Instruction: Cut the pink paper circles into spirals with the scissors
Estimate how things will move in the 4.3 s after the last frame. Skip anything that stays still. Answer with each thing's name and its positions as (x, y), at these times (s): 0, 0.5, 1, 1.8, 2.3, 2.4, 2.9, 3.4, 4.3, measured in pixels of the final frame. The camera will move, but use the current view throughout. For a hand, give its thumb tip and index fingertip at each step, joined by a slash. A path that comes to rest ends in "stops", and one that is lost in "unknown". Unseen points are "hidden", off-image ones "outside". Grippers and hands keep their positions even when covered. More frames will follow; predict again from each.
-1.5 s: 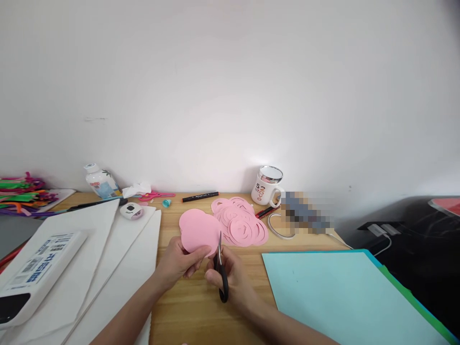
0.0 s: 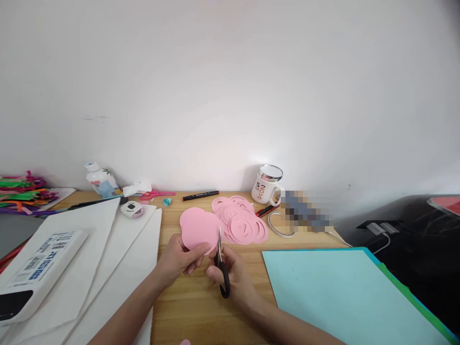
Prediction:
right hand: (207, 270)/(213, 260) (207, 268)/(215, 263) (210, 266)/(214, 260) (208, 266)/(215, 262) (209, 265)/(214, 256) (209, 264)/(215, 257) (209, 264)/(215, 258) (209, 266)/(215, 247) (207, 263)/(213, 246)

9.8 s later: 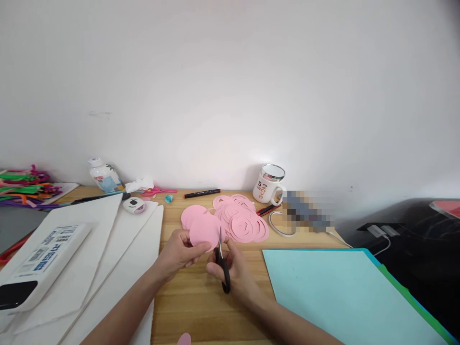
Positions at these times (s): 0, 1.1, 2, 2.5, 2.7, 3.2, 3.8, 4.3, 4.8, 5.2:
right hand: (205, 268)/(213, 244) (206, 267)/(213, 248) (208, 263)/(214, 244) (207, 264)/(212, 247) (207, 265)/(214, 243) (208, 263)/(214, 243) (204, 267)/(210, 248) (206, 270)/(214, 247) (207, 268)/(213, 247) (207, 269)/(213, 256)

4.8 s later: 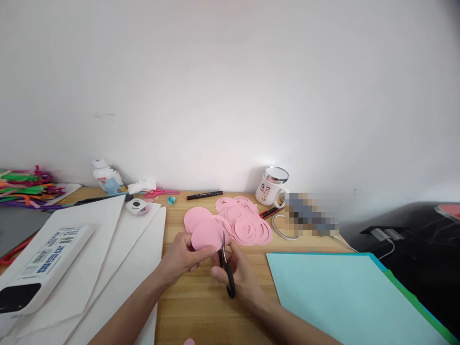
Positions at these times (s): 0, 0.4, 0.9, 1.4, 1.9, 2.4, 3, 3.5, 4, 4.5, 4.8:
left hand: (215, 249)/(202, 261) (215, 249)/(201, 261) (213, 246)/(208, 257) (211, 242)/(199, 254) (214, 239)/(201, 257) (215, 247)/(208, 257) (211, 242)/(199, 254) (212, 241)/(199, 254) (214, 246)/(207, 256) (211, 241)/(198, 252) (213, 238)/(204, 253)
right hand: (211, 271)/(217, 249) (211, 272)/(217, 259) (211, 271)/(216, 258) (210, 271)/(216, 261) (208, 272)/(214, 264) (209, 276)/(215, 260) (208, 277)/(214, 266) (207, 276)/(214, 267) (210, 276)/(214, 260) (210, 274)/(215, 265) (209, 274)/(215, 266)

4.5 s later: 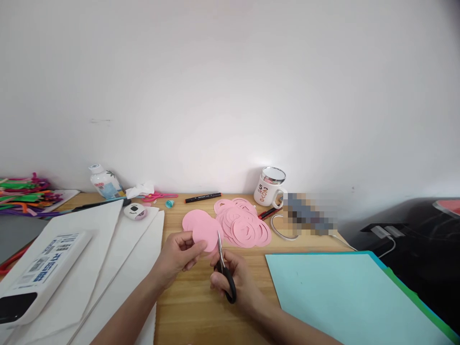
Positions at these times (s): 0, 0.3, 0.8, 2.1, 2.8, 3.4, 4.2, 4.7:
left hand: (209, 244)/(196, 255) (211, 241)/(203, 256) (213, 247)/(204, 259) (214, 250)/(204, 264) (212, 246)/(200, 259) (207, 241)/(197, 254) (214, 246)/(206, 255) (209, 243)/(196, 254)
right hand: (209, 277)/(214, 268) (207, 277)/(214, 270) (209, 275)/(213, 262) (211, 273)/(215, 255) (210, 267)/(216, 252) (212, 266)/(216, 252) (207, 274)/(213, 256) (209, 271)/(213, 253)

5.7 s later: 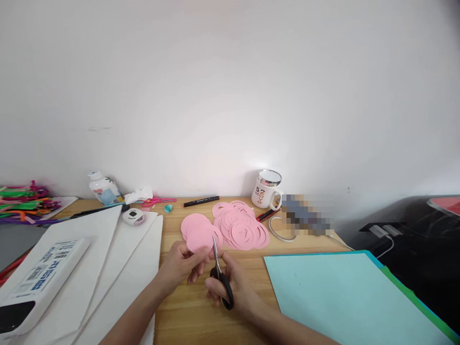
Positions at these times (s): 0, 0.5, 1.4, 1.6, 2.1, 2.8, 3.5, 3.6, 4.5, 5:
pink paper circle: (201, 241) (203, 242) (203, 240) (204, 242) (205, 245) (205, 242) (207, 247) (207, 247) (205, 244) (206, 250)
left hand: (210, 248)/(206, 266) (211, 252)/(202, 272) (207, 245)/(203, 264) (208, 246)/(202, 264) (210, 252)/(200, 268) (201, 239)/(194, 264) (214, 254)/(206, 282) (214, 254)/(207, 281) (210, 251)/(199, 271) (214, 256)/(201, 278)

